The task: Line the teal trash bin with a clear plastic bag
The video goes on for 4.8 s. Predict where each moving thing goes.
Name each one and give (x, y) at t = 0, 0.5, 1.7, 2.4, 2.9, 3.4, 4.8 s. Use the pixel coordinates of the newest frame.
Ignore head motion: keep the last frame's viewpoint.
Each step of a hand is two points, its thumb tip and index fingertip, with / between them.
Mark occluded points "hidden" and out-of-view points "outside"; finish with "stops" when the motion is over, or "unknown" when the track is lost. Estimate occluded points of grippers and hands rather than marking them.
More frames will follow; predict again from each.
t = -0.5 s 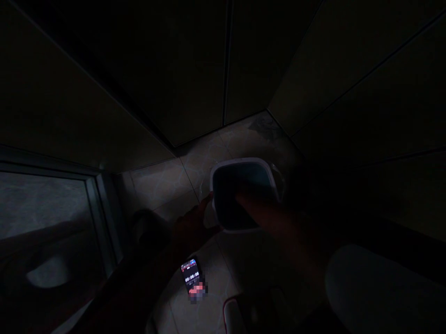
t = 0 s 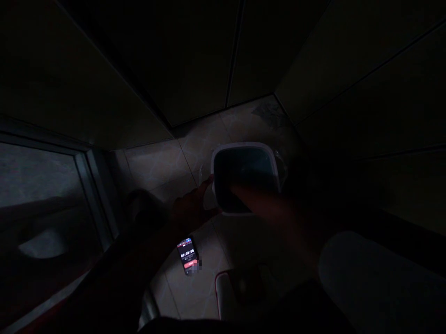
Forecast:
white plastic bin rim: (246, 179) (246, 179) (252, 128) (244, 113) (240, 115) stops
left hand: (220, 209)/(211, 177) (220, 208)/(211, 176) (222, 121)/(212, 120) (206, 139)/(199, 112) (246, 214)/(234, 208) (229, 207)/(225, 208) (220, 217)/(219, 219)

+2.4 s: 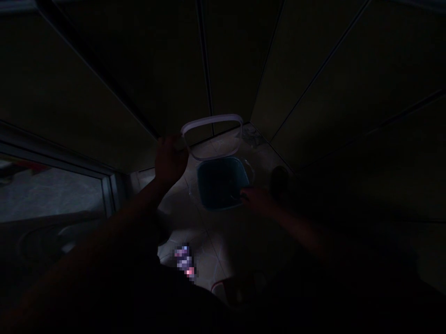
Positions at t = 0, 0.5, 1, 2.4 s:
left hand: (186, 151)/(181, 137) (225, 208)/(217, 206) (212, 204)/(210, 206) (206, 213)/(206, 216)

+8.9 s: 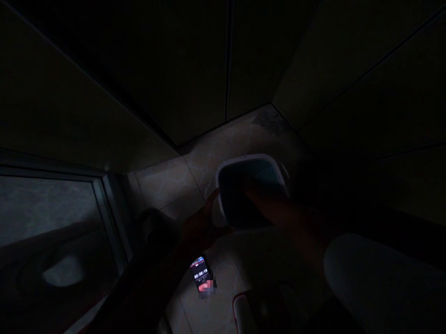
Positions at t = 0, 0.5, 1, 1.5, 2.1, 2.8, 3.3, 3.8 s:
clear plastic bag: hidden (251, 190) (263, 209) stops
left hand: (231, 228)/(215, 192) (231, 228)/(215, 190) (238, 239)/(237, 229) (230, 235)/(226, 225) unknown

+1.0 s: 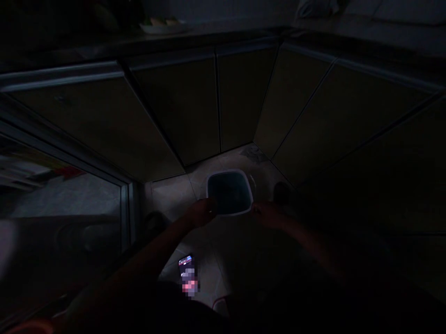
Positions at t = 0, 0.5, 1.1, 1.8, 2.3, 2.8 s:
white plastic bin rim: (229, 193) (229, 193) (229, 193) (229, 193) (230, 193) (229, 183)
left hand: (215, 212)/(216, 208) (210, 208)/(209, 204) (210, 199)/(181, 145) (211, 193)/(212, 185) (212, 235)/(217, 228) (209, 236)/(217, 214)
right hand: (253, 212)/(252, 214) (259, 203)/(255, 201) (254, 188)/(265, 154) (246, 200)/(239, 193) (244, 220)/(241, 223) (242, 190)/(241, 193)

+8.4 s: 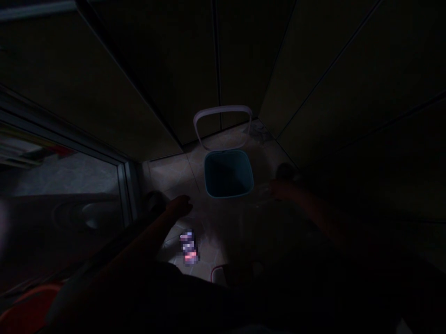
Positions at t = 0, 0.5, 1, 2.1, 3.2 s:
white plastic bin rim: (223, 128) (223, 128) hidden (229, 176) (229, 176)
clear plastic bag: (244, 206) (243, 203) (232, 208) stops
left hand: (190, 204)/(190, 199) (196, 196)/(198, 191) (205, 210)/(208, 200) (213, 208)/(210, 213) (148, 111)/(170, 140)
right hand: (273, 196)/(273, 197) (269, 188)/(269, 187) unknown

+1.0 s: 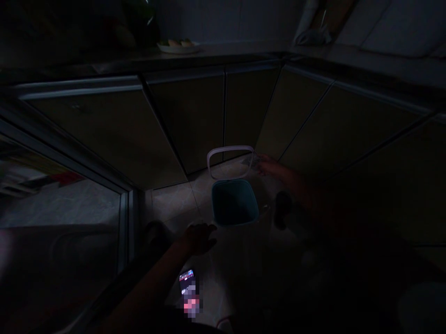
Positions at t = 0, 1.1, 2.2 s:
left hand: (215, 240)/(216, 228) (221, 238)/(217, 244) (180, 150)/(192, 172)

